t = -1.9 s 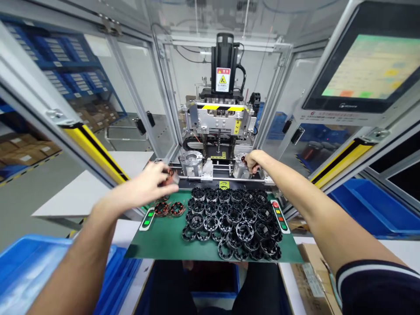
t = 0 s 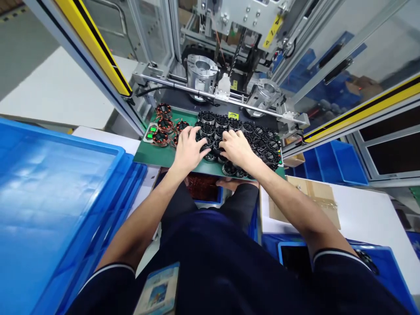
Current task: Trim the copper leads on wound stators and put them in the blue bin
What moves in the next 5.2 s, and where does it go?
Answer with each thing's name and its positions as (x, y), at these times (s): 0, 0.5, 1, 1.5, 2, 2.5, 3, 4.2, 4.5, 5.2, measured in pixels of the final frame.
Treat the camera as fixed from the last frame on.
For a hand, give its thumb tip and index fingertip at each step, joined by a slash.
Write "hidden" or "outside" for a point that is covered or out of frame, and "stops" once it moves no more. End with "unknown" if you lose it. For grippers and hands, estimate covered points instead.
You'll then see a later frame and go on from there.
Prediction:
unwound steel and black stator: (203, 138) (210, 150) (196, 163) (188, 170) (183, 168) (186, 154) (191, 136) (180, 126) (181, 125) (194, 59)
unwound steel and black stator: (223, 142) (240, 137) (246, 123) (279, 73) (275, 79) (265, 80) (251, 82) (251, 82) (251, 82) hidden
left hand: (209, 150)/(206, 144) (211, 164)/(200, 166) unknown
right hand: (221, 152)/(222, 149) (245, 148)/(240, 116) (253, 129)/(243, 106) (272, 85)/(276, 68) (272, 90)/(267, 77) (258, 105)/(267, 79) (206, 121)/(185, 109) (211, 137)/(185, 120) (206, 132)/(180, 113) (192, 72)/(193, 49)

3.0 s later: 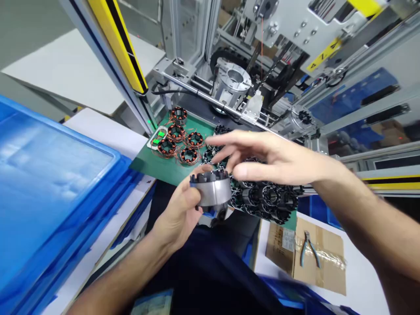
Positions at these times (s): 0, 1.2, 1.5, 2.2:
unwound steel and black stator: (211, 190) (201, 186) (203, 179) (234, 73)
left hand: (197, 189)/(212, 171) (219, 210)/(197, 174) (216, 202)/(198, 169) (174, 171)/(171, 168)
right hand: (240, 177)/(210, 143) (245, 213)/(209, 168) (237, 197)/(203, 152) (228, 89)/(236, 60)

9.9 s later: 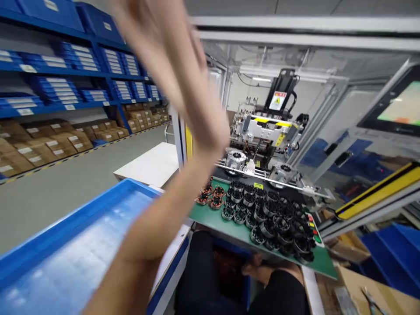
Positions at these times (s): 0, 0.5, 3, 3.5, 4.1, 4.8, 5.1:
copper-wound stator: (202, 199) (202, 199) hidden (239, 252) (245, 268) (244, 286) (256, 306)

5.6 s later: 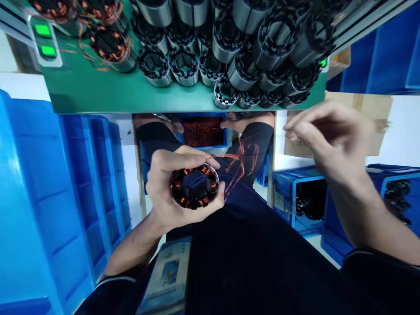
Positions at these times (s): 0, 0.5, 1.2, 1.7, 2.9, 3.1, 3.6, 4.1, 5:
copper-wound stator: (195, 186) (203, 176) (219, 202) (229, 174) (217, 200) (187, 197) (99, 190) (64, 125) (116, 72)
copper-wound stator: (112, 46) (112, 46) (112, 46) (112, 46) (112, 46) (112, 46) (103, 51) (118, 189) (181, 183)
left hand: (229, 189)/(214, 159) (232, 185)/(212, 157) (246, 213)/(229, 180) (186, 203)/(210, 194) (223, 199)/(220, 183) (205, 205)/(206, 191) (112, 186)/(127, 174) (112, 129)/(76, 110) (222, 197)/(189, 146)
right hand: (284, 144)/(287, 142) (251, 166)/(244, 165) (249, 189)/(242, 192) (238, 177)/(249, 182) (238, 200)/(256, 200) (245, 180)/(254, 190) (96, 52)/(105, 59) (115, 218)/(123, 192) (225, 241)/(203, 151)

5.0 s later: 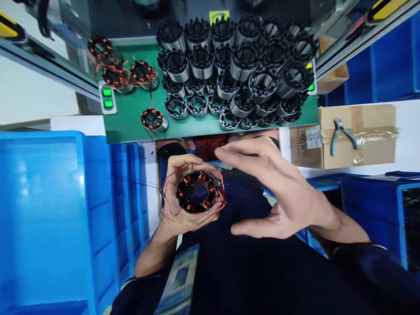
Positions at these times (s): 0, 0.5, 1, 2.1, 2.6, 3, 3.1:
copper-wound stator: (197, 192) (202, 187) (208, 182) (195, 168) (204, 168) (210, 167) (211, 167)
right hand: (229, 229)/(211, 169) (233, 204)/(224, 172) (229, 200)/(225, 180) (264, 187)/(252, 191) (247, 185)/(240, 171) (237, 187)/(240, 182) (237, 193)/(241, 186)

